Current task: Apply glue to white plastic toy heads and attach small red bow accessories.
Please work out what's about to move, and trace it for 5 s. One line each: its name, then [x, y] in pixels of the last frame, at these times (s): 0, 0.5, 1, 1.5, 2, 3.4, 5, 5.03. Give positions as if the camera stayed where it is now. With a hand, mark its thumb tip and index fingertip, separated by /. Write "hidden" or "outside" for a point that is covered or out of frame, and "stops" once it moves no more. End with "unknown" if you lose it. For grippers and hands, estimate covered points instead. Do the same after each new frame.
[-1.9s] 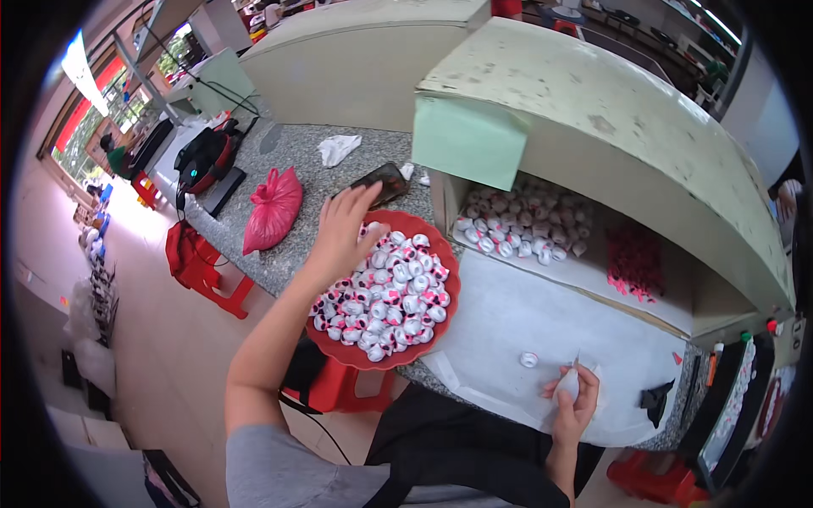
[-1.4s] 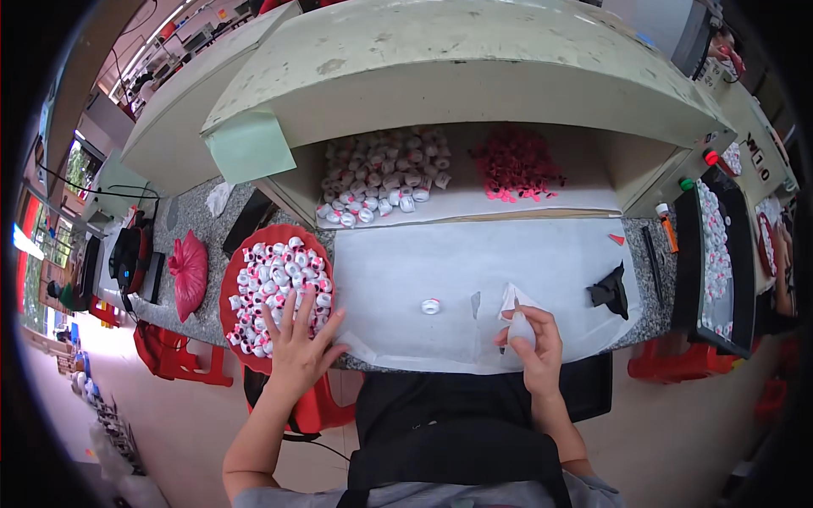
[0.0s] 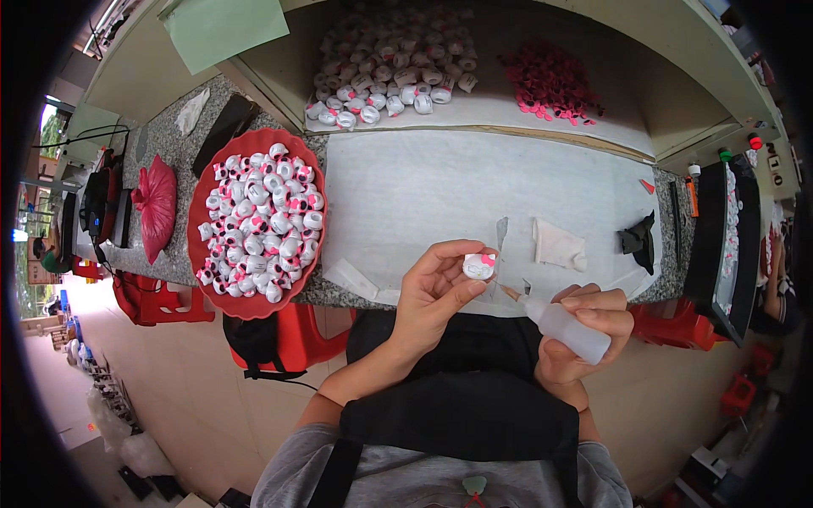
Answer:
translucent glue bottle: [568, 330] [557, 334] [557, 338] [560, 340] [564, 337] [549, 340] hidden hidden
white plastic toy head: [479, 265] [483, 270] [483, 272] [481, 272] [484, 276] [488, 279] [472, 239] [476, 240]
small pink and black accessory: hidden hidden hidden hidden hidden hidden [504, 172] [498, 188]
left hand: [484, 285]/[477, 245] [485, 290]/[482, 250] [487, 293]/[483, 252] [485, 292]/[482, 251] [487, 296]/[484, 256] [488, 298]/[493, 264] [475, 257]/[469, 217] [480, 259]/[474, 220]
right hand: [540, 352]/[582, 313] [524, 357]/[575, 320] [525, 362]/[573, 323] [527, 361]/[576, 327] [533, 363]/[580, 324] [514, 364]/[561, 327] [521, 169]/[524, 165] [515, 184]/[517, 176]

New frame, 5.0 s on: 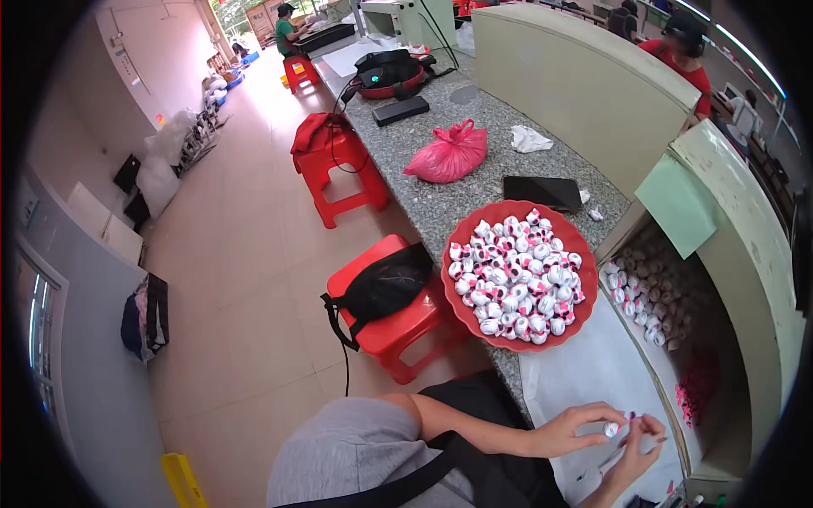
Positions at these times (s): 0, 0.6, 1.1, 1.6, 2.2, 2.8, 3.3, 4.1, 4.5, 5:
translucent glue bottle: hidden [611, 482] [604, 478] [599, 475] [597, 477] [597, 478] [598, 477] [596, 476] [594, 477] [599, 481]
white plastic toy head: [611, 429] [595, 423] [591, 442] [590, 442] [586, 455] stops
small pink and black accessory: [633, 415] [599, 457] [584, 454] [584, 447] [581, 461] [580, 462] [582, 460] [582, 457] [580, 458] hidden
left hand: [601, 439]/[622, 420] [585, 436]/[605, 416] [579, 448]/[602, 435] [581, 449]/[599, 436] [575, 457]/[595, 448] [575, 458]/[590, 450] [578, 455]/[595, 448] stops
right hand: [642, 421]/[646, 418] [603, 459]/[610, 460] [588, 460]/[595, 460] [586, 454]/[595, 453] [577, 461]/[595, 447] stops

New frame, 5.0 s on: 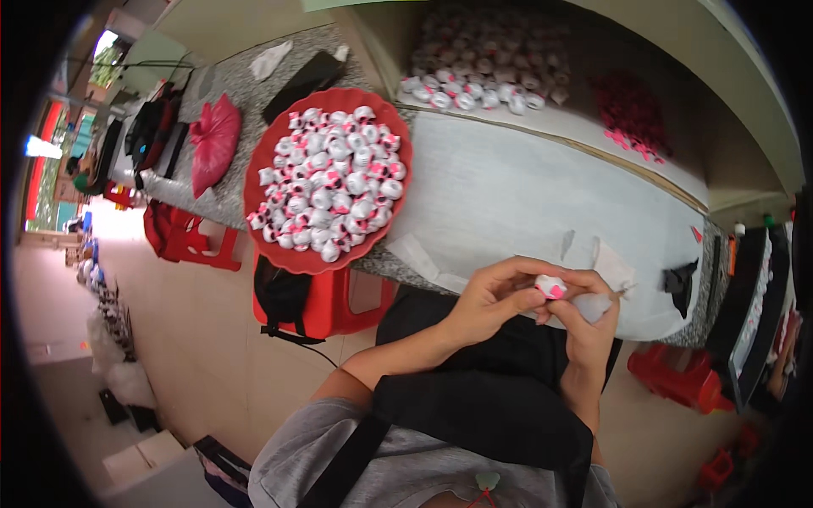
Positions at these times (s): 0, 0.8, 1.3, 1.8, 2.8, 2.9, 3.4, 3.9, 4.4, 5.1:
translucent glue bottle: [591, 305] [580, 299] [584, 287] [603, 295] [619, 335] [613, 340] [599, 344] [603, 350] [601, 348] [598, 354]
white plastic toy head: hidden hidden hidden hidden [528, 269] [530, 270] [534, 273] [532, 275] [536, 278] [540, 284]
left hand: [536, 292]/[551, 268] [528, 291]/[537, 265] [401, 223]/[387, 196] [492, 100]/[502, 87] [528, 287]/[534, 257] [528, 288]/[532, 254] [533, 292]/[534, 255] [532, 294]/[534, 256] [533, 296]/[538, 257] [538, 303]/[545, 267]
right hand: [549, 300]/[556, 273] [539, 296]/[546, 271] [549, 280]/[558, 241] [595, 303]/[609, 273] [600, 354]/[636, 317] [586, 366]/[631, 323] [566, 365]/[615, 333] [569, 366]/[620, 343] [565, 367]/[617, 342] [551, 368]/[615, 347]

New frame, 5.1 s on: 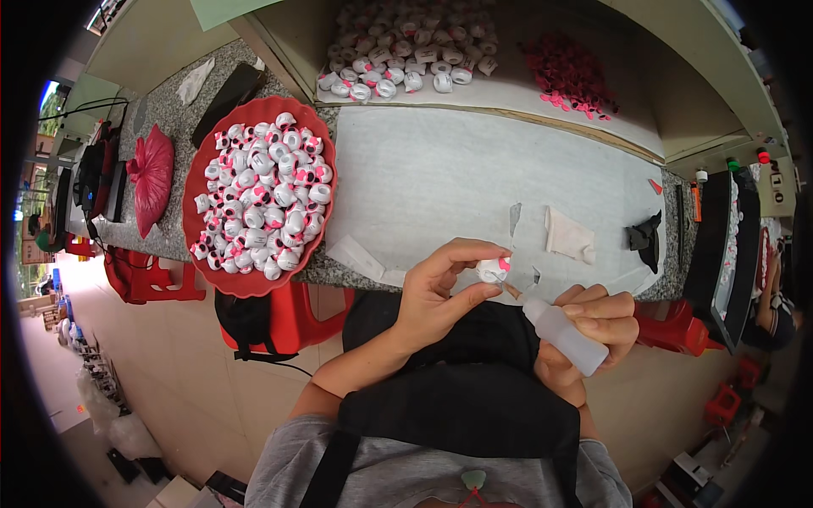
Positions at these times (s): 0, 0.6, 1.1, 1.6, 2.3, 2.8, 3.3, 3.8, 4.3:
translucent glue bottle: [565, 337] [563, 334] [607, 173] [555, 116] [562, 248] [543, 255] [531, 272] [536, 277] [538, 275]
white plastic toy head: [493, 269] [490, 267] [447, 232] [446, 232] [473, 233] [483, 247] [487, 262] [491, 274] [493, 271]
small pink and black accessory: hidden hidden hidden hidden [501, 254] [486, 257] [490, 274] [492, 286] [494, 283]
left hand: [494, 289]/[496, 251] [491, 285]/[494, 252] [456, 252]/[443, 208] [454, 251]/[442, 209] [474, 251]/[471, 216] [479, 261]/[482, 233] [477, 276]/[483, 245] [478, 290]/[489, 262] [482, 284]/[493, 255]
right hand: [517, 357]/[583, 327] [516, 350]/[576, 324] [589, 184]/[604, 162] [550, 121]/[554, 107] [519, 250]/[526, 242] [501, 258]/[509, 252] [490, 282]/[496, 243] [495, 286]/[495, 255] [497, 283]/[497, 254]

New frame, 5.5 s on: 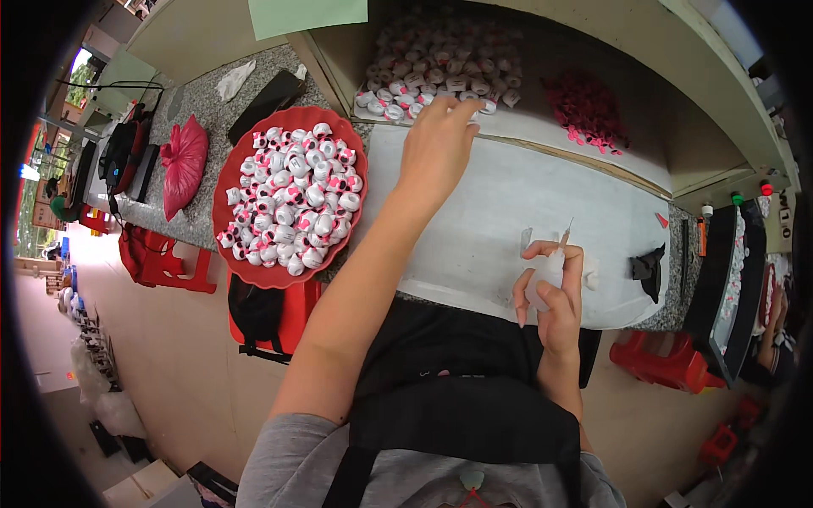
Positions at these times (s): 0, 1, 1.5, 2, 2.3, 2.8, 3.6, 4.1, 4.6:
translucent glue bottle: [546, 277] [618, 297] [558, 342] [556, 343] [564, 343] [558, 346] [557, 347] [608, 211] [585, 146]
white plastic toy head: hidden [492, 253] [491, 267] [494, 271] [494, 273] [498, 275] [498, 277] [447, 236] [455, 240]
left hand: [467, 130]/[475, 110] [486, 268]/[491, 234] [493, 288]/[489, 247] [495, 292]/[493, 253] [495, 294]/[492, 255] [498, 296]/[497, 256] [501, 297]/[504, 263] [456, 259]/[444, 222] [462, 261]/[449, 224]
right hand: [541, 285]/[549, 252] [610, 314]/[630, 277] [515, 364]/[575, 337] [524, 361]/[573, 336] [536, 362]/[580, 335] [538, 361]/[579, 338] [514, 360]/[570, 338] [598, 216]/[612, 200] [587, 153]/[589, 137]

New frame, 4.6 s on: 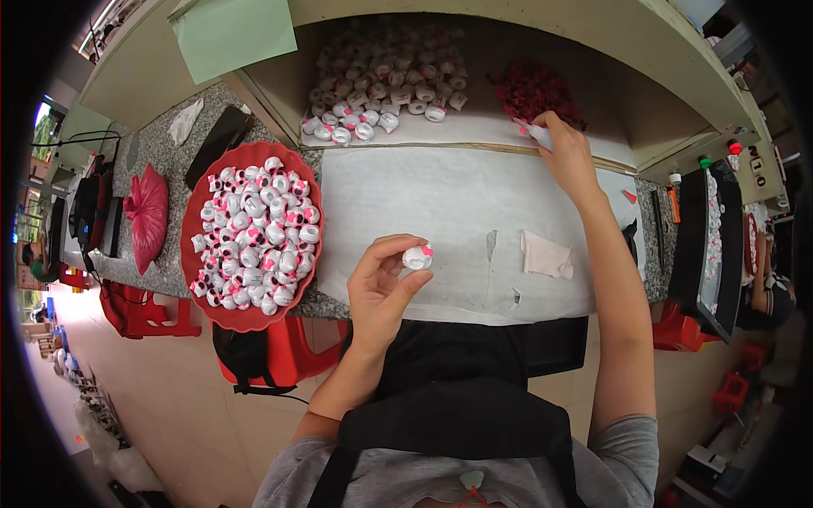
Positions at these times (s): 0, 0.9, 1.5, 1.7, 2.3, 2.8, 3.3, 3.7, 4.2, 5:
translucent glue bottle: [541, 136] [522, 253] [521, 258] [529, 285] [518, 287] [511, 293] [507, 294] [510, 295] [511, 297] [515, 278]
white plastic toy head: [418, 257] [466, 278] [457, 281] [459, 274] [464, 282] [474, 298] [470, 299] [472, 294] [474, 297] hidden
small pink and black accessory: hidden [472, 256] [476, 265] [478, 295] [465, 291] [476, 306] [473, 307] [471, 302] [475, 307] hidden
left hand: [429, 276]/[410, 242] [472, 299]/[462, 265] [465, 301]/[451, 266] [462, 292]/[455, 262] [463, 297]/[461, 270] [466, 312]/[473, 287] [463, 307]/[468, 287] [461, 308]/[470, 282] [466, 312]/[472, 287] [296, 212]/[276, 183]
right hand: [543, 143]/[544, 126] [483, 257]/[492, 247] [489, 263]/[494, 260] [492, 294]/[501, 285] [482, 293]/[490, 281] [477, 312]/[479, 288] [471, 313]/[475, 287] [475, 305]/[476, 281] [474, 310]/[476, 281] [485, 286]/[489, 240]

